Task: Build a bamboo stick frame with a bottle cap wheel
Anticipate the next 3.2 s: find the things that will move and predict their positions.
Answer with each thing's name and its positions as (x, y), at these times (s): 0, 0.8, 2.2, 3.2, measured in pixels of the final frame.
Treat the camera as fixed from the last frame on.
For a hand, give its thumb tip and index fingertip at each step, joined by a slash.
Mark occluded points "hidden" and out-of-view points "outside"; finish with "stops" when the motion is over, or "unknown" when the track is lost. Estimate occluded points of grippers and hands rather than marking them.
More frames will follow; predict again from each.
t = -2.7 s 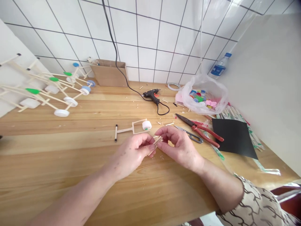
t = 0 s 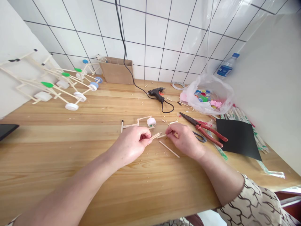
bunch of short bamboo sticks: (154, 136) (160, 142) (159, 146) (166, 138)
left hand: (154, 140)/(148, 146) (162, 144)/(162, 148) (154, 149)/(156, 155) (164, 140)/(165, 145)
right hand: (169, 134)/(166, 136) (158, 141)/(160, 143) (161, 147)/(158, 153) (165, 135)/(170, 138)

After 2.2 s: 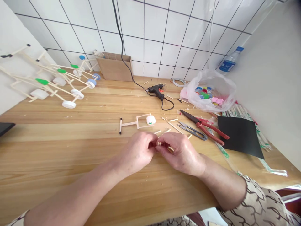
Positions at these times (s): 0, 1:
bunch of short bamboo sticks: (159, 144) (166, 136)
left hand: (154, 147)/(155, 153) (163, 138)/(164, 144)
right hand: (160, 145)/(158, 151) (164, 133)/(169, 136)

